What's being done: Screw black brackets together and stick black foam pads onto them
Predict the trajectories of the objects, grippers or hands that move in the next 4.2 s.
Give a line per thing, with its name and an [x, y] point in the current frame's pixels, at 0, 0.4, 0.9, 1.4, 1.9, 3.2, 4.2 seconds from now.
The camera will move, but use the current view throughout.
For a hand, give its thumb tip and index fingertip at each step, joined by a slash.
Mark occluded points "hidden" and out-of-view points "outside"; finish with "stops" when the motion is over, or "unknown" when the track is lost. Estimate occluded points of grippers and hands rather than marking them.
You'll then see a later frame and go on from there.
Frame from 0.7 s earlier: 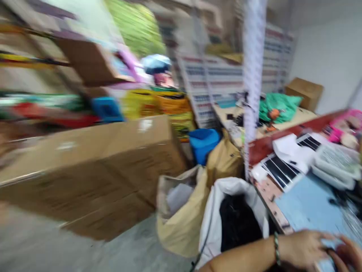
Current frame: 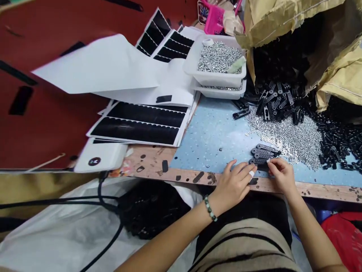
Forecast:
left hand: [249, 182]/[258, 170] [249, 183]/[259, 171] [250, 184]/[259, 171] [252, 183]/[260, 170] [253, 179]/[261, 170] [255, 179]/[260, 167] [256, 172]/[261, 161]
right hand: [269, 163]/[267, 164] [269, 163]/[267, 165] [269, 164]/[267, 166] [269, 164]/[268, 166] [266, 168]/[271, 160] [261, 167]/[262, 156] [265, 152]/[266, 157]

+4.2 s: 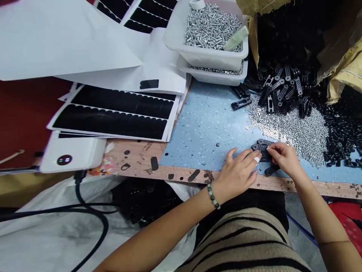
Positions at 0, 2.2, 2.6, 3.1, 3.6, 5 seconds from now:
white backing sheet: [88, 49] [100, 50] [83, 97] [123, 97] [127, 69] [127, 69]
bunch of black brackets: [266, 155] [254, 171] [254, 171] [254, 171] hidden [264, 154]
small black foam pad piece: [149, 84] [149, 84] [148, 117] [197, 111] [215, 131] hidden
left hand: [258, 170]/[263, 158] [156, 75]/[164, 77] [157, 143]/[157, 144] [168, 147]/[178, 149] [204, 139]/[218, 128] [257, 162]/[263, 152]
right hand: [268, 149]/[268, 154] [266, 169]/[265, 169] [146, 146]/[102, 143] [165, 106]/[178, 119] [216, 154]/[213, 127] [269, 144]/[268, 147]

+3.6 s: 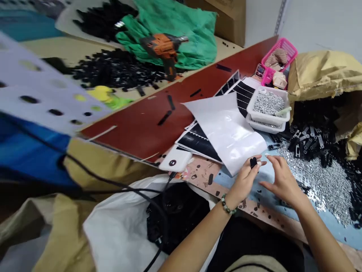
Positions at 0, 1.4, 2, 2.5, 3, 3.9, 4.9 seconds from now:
bunch of black brackets: hidden [293, 191] [298, 187] [297, 191] [298, 191] [301, 189] [298, 195]
left hand: [259, 165]/[266, 159] [287, 195]/[292, 188] [291, 191]/[294, 181] [291, 190]/[295, 182] [293, 188]/[298, 180] [297, 187]/[299, 183] [292, 206]/[300, 177]
right hand: [262, 178]/[265, 158] [298, 182]/[296, 185] [300, 190]/[297, 192] [301, 177]/[298, 180] [300, 177]/[302, 178] [303, 186]/[303, 186] [314, 199]/[311, 195]

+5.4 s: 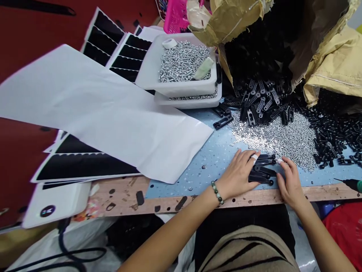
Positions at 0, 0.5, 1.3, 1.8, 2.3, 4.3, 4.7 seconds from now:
white backing sheet: [105, 113] [105, 113] [105, 113] [105, 113] [89, 129] hidden hidden
sheet of black foam pads: [82, 161] [82, 161] [82, 161] [82, 161] [82, 161] [82, 161] [102, 129]
bunch of black brackets: [263, 169] [255, 170] [241, 189] [243, 177] [233, 189] stops
left hand: [261, 182]/[263, 153] [258, 180]/[259, 155] [241, 170]/[251, 185] [252, 188]/[247, 161] [151, 165]/[153, 152] unknown
right hand: [277, 174]/[275, 161] [251, 184]/[250, 165] [250, 163]/[246, 163] [249, 160]/[249, 157] [248, 172]/[245, 163] [141, 186]/[137, 158] [135, 176]/[135, 174]

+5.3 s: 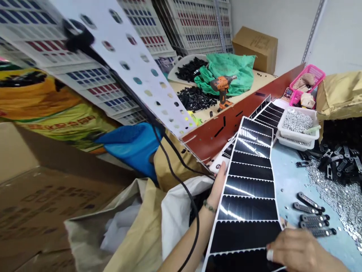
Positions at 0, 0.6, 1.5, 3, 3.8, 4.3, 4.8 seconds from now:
sheet of black foam pads: [249, 196] [268, 217] [294, 247] [303, 233] [280, 150] stops
strip of black foam pads: [257, 127] [257, 127] [257, 127] [335, 170] [302, 162] [302, 189] [308, 239]
left hand: [234, 161]/[249, 168] [262, 165]/[260, 157] [311, 222]/[301, 217] [328, 191]/[336, 173] [311, 153]/[322, 169] [312, 192]/[316, 180] [304, 227]/[320, 226]
right hand: [279, 264]/[261, 255] outside [335, 213]/[330, 193] [353, 166]/[358, 183] [309, 166]/[312, 157] [325, 195]/[324, 196] [328, 219]/[327, 221]

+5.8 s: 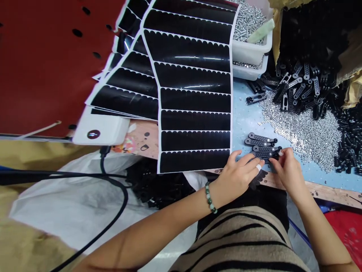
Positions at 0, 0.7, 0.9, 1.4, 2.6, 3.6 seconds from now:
bunch of black brackets: [263, 148] [259, 148] [258, 147] [258, 145] [258, 144] [251, 144]
strip of black foam pads: [257, 179] [247, 177] [246, 177] [247, 174] [251, 167] [240, 168]
left hand: [254, 171]/[265, 165] [240, 170]/[256, 161] [238, 170]/[256, 161] [246, 169]/[258, 161] [251, 164]/[261, 153] [239, 163]/[251, 150]
right hand: [273, 159]/[278, 155] [266, 154]/[265, 155] [266, 154]/[264, 156] [262, 157]/[267, 148] [266, 148]/[271, 144] [259, 141]/[258, 144]

